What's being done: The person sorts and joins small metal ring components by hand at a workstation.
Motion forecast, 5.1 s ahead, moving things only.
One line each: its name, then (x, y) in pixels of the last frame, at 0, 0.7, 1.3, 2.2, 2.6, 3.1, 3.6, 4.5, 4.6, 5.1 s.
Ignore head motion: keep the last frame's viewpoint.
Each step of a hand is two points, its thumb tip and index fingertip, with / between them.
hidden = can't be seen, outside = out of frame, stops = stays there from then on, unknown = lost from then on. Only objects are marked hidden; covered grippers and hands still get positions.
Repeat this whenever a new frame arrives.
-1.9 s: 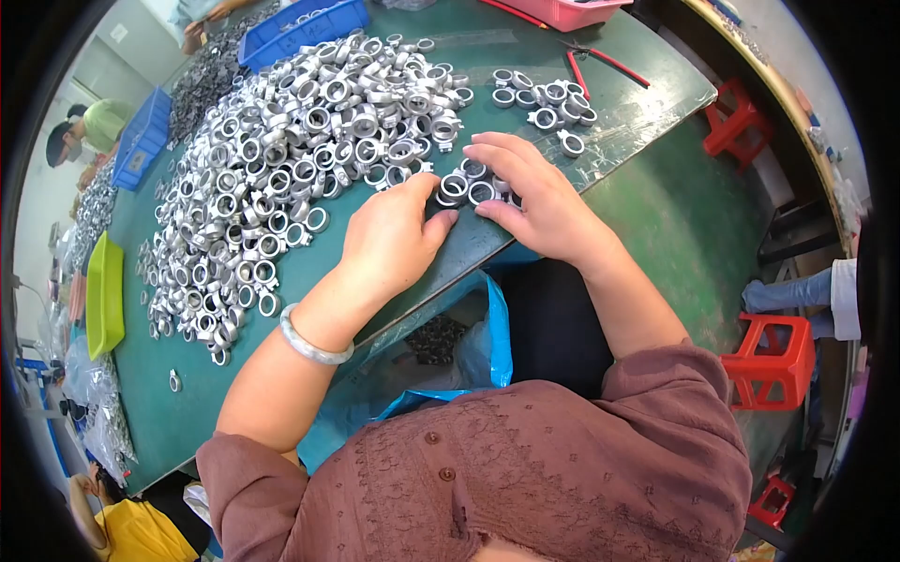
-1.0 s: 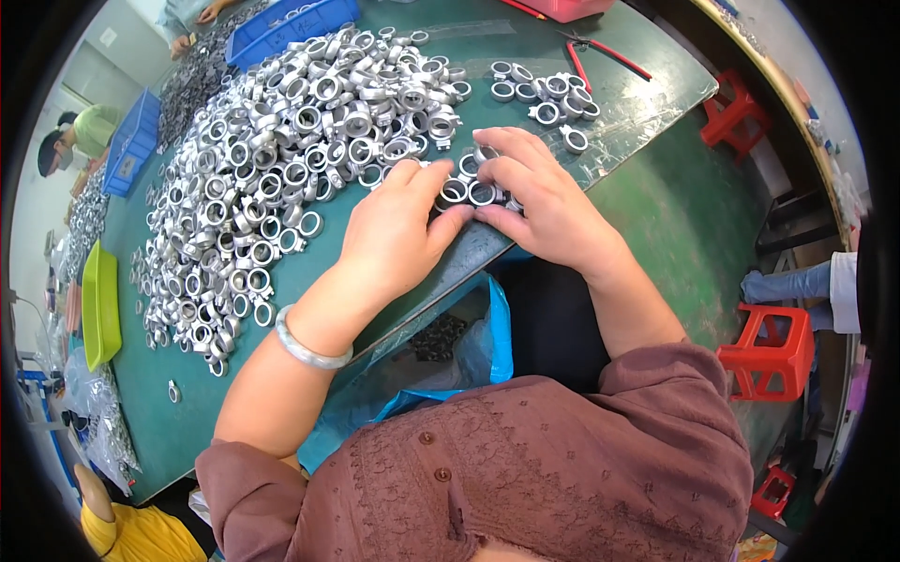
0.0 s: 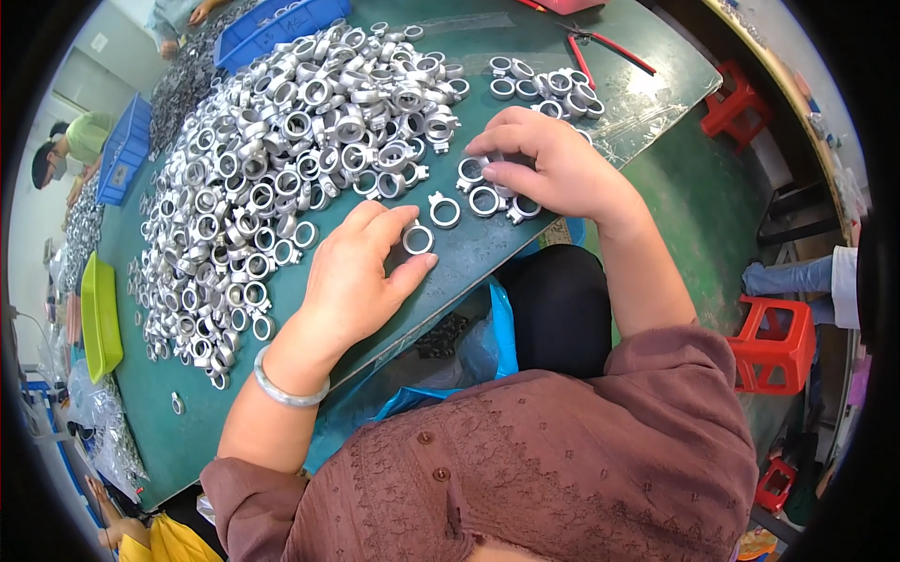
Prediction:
silver metal ring: (418, 240) (415, 246) (412, 244) (426, 231) (420, 218) (420, 217) (420, 214) (414, 216) (416, 214) (422, 216)
silver metal ring: (495, 157) (514, 152) stops
left hand: (421, 258)/(417, 213) (420, 265)/(411, 225) (415, 262)/(410, 223) (421, 250)/(403, 172) (425, 243)/(381, 154) (422, 241)/(379, 155) (422, 244)/(382, 154) (416, 236)/(417, 191) (414, 235)/(418, 189) (407, 231)/(415, 179)
right hand: (497, 169)/(476, 148) (536, 162)/(508, 121) (547, 169)/(528, 136) (448, 247)/(439, 229) (446, 226)/(422, 221) (448, 225)/(421, 215) (441, 231)/(434, 218) (437, 237)/(433, 206) (437, 235)/(433, 200) (437, 235)/(438, 198)

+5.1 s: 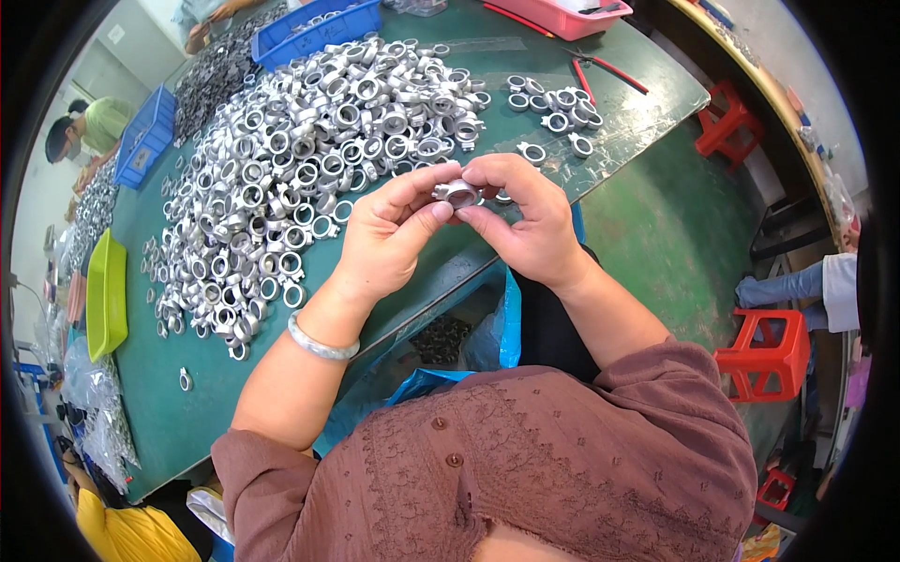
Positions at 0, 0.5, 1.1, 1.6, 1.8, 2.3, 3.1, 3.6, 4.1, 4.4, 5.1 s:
silver metal ring: (458, 194) (453, 190) (449, 192) (432, 191) (418, 198) (421, 213) (432, 229) (416, 229) (412, 233) (420, 238) (422, 241)
silver metal ring: (472, 197) (472, 197) (472, 197) (472, 197) (472, 197) (470, 195) (455, 201) (426, 207) (423, 210) (429, 215) (430, 227)
silver metal ring: (494, 164) (494, 164) (494, 164) (494, 164) (494, 164) (494, 164) (494, 164) (494, 164) (479, 173) (461, 188) (453, 196)
left hand: (445, 206)/(453, 164) (429, 185)/(446, 171) (423, 180)/(444, 172) (407, 174)/(433, 173) (399, 171)/(428, 172) (421, 183)/(441, 183) (442, 196)/(457, 203) (421, 182)/(434, 196) (418, 184)/(441, 182) (432, 186)/(448, 190) (431, 187)/(451, 203)
right hand: (469, 211)/(474, 177) (467, 210)/(467, 179) (471, 207)/(465, 176) (492, 196)/(489, 167) (485, 216)/(485, 181) (484, 211)/(487, 185) (505, 194)/(508, 161) (491, 196)/(513, 153) (479, 192)/(491, 160) (463, 209)/(473, 175) (465, 218)/(463, 176)

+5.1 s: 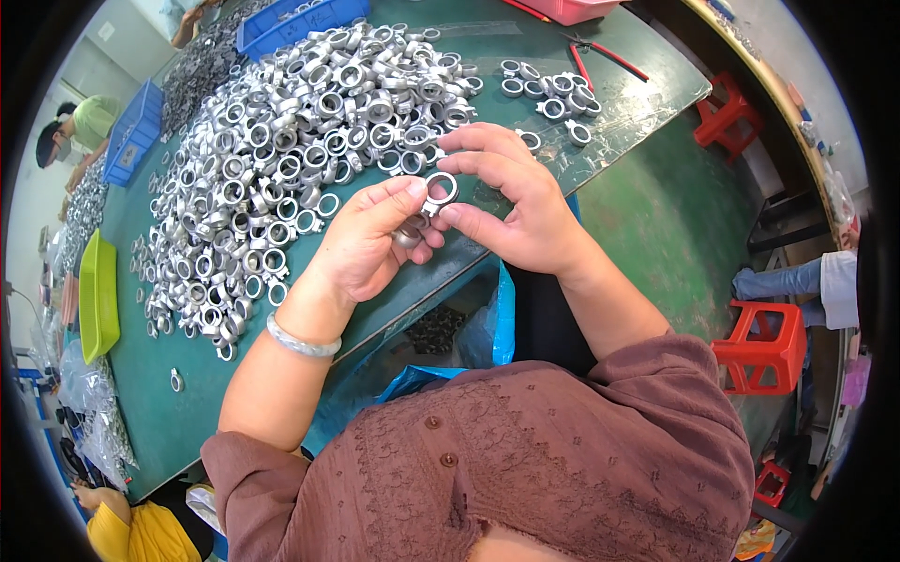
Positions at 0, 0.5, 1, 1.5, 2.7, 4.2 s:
left hand: (417, 179)/(439, 195) (414, 177)/(439, 194) (413, 176)/(433, 197) (415, 176)/(431, 191) (415, 177)/(432, 186) (244, 6)/(245, 10)
right hand: (454, 211)/(451, 166) (454, 203)/(463, 168) (460, 195)/(465, 169) (469, 179)/(451, 173) (463, 183)/(446, 179) (430, 274)/(425, 247)

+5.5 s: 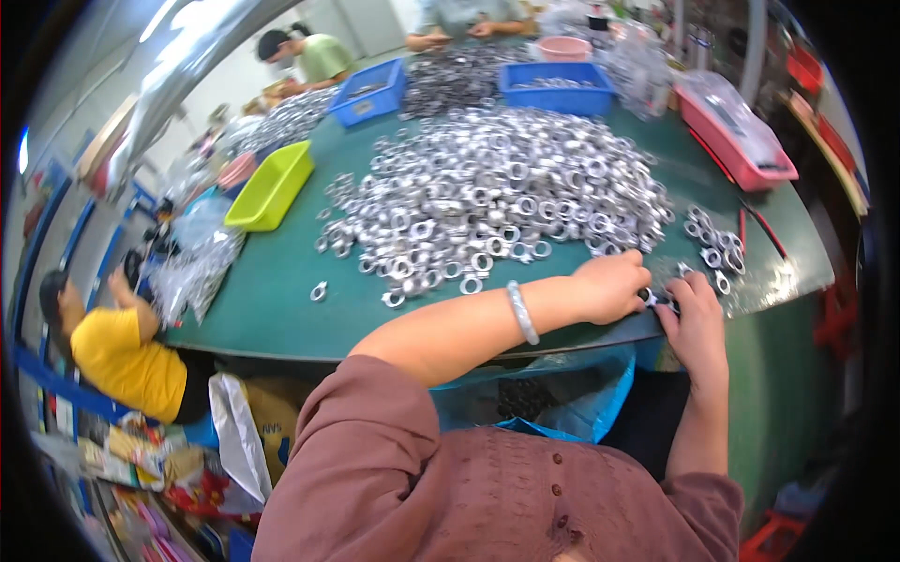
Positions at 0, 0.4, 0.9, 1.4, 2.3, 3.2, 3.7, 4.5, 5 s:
silver metal ring: (645, 296) (631, 290) (598, 249) (590, 238) (581, 243) (565, 249) (556, 253) stops
silver metal ring: hidden hidden (647, 236) (639, 238) (625, 242) (589, 248) stops
left hand: (638, 307)/(638, 289) (630, 306)/(625, 288) (599, 261)/(598, 240) (591, 249)/(588, 231) (577, 235)/(590, 229) (577, 230)/(578, 237) (568, 223)/(577, 239) (577, 227)/(581, 240) (575, 227)/(586, 247)
right hand: (664, 309)/(672, 290) (656, 292)/(657, 283) (660, 228)/(653, 210) (610, 237)/(602, 233) (618, 250)/(604, 217) (604, 255)/(591, 244) (609, 249)/(599, 253) (614, 243)/(599, 250) (612, 242)/(599, 254)

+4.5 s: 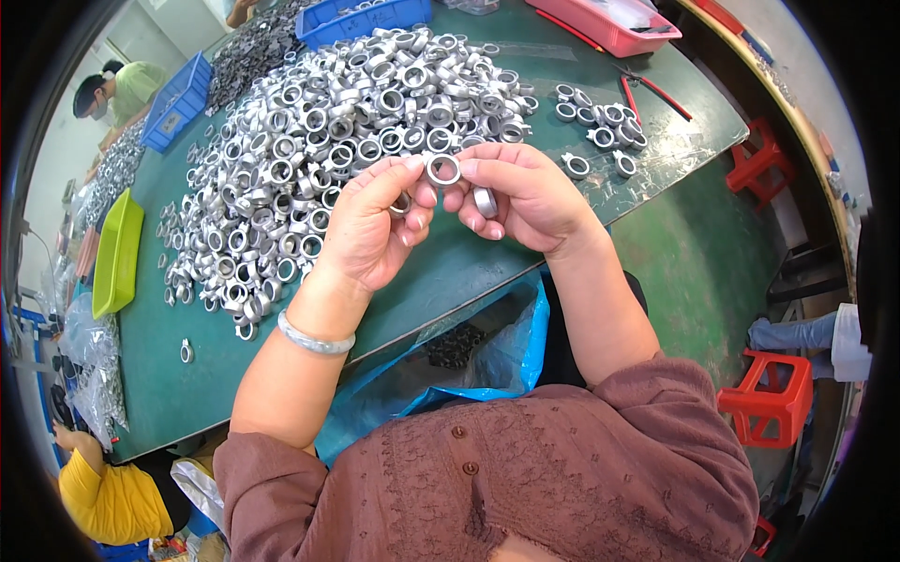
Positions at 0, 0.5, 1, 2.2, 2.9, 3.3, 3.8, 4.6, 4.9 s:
silver metal ring: (399, 204) (403, 203) (409, 207) (412, 204) (401, 204) (412, 218) (416, 220) (422, 219) (425, 224)
silver metal ring: (443, 170) (442, 173) (439, 178) (437, 174) (415, 188) (426, 210) (430, 215) (432, 215) (435, 221)
silver metal ring: (485, 202) (488, 205) (489, 211) (497, 200) (473, 160) (463, 167) (457, 173) (432, 196) (436, 216)
left hand: (412, 157)/(424, 170) (412, 157)/(435, 176) (418, 164)/(428, 179) (411, 158)/(440, 165) (404, 162)/(425, 157) (434, 175)/(444, 183) (435, 180)/(448, 189) (422, 173)/(444, 178) (430, 180)/(452, 183)
right hand: (470, 160)/(452, 175) (467, 160)/(455, 180) (458, 169)/(457, 187) (469, 159)/(455, 165) (496, 168)/(466, 113) (473, 182)/(450, 111) (471, 184)/(454, 118) (570, 166)/(584, 145) (547, 174)/(554, 152)

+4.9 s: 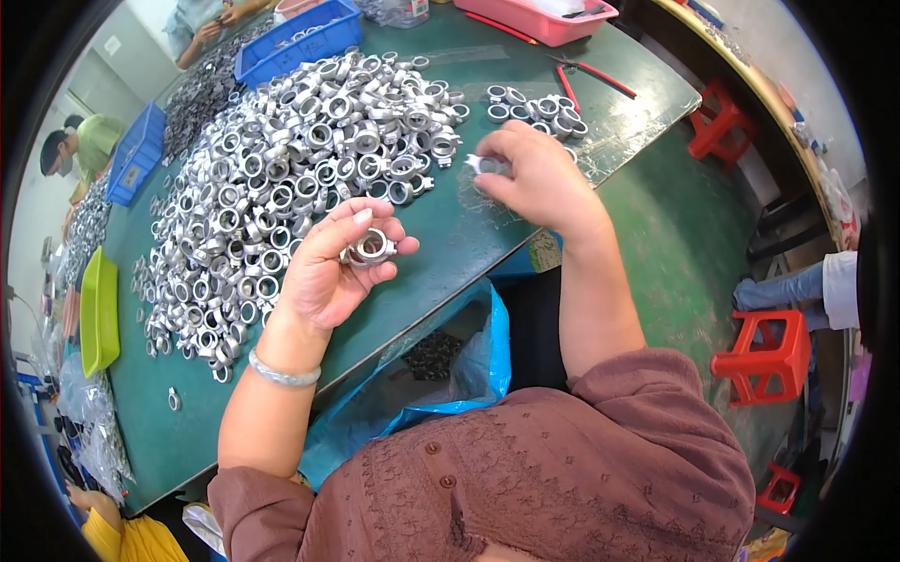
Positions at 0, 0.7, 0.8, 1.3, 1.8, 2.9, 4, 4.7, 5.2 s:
silver metal ring: (489, 166) (387, 202) (387, 202) (376, 210) (381, 217) (385, 192) (419, 137) (395, 147) (318, 217)
left hand: (359, 210)/(384, 208) (361, 200)/(396, 206) (360, 201)/(395, 207) (354, 200)/(383, 211) (356, 198)/(384, 215) (348, 193)/(375, 209) (240, 23)/(246, 27) (328, 120)/(342, 115) (298, 222)/(323, 216)
right hand: (480, 181)/(486, 157) (395, 218)/(389, 155) (396, 217)/(390, 155) (396, 222)/(379, 165) (391, 226)/(378, 172) (418, 183)/(384, 160) (423, 150)/(399, 137) (402, 176)/(395, 118) (337, 237)/(321, 173)

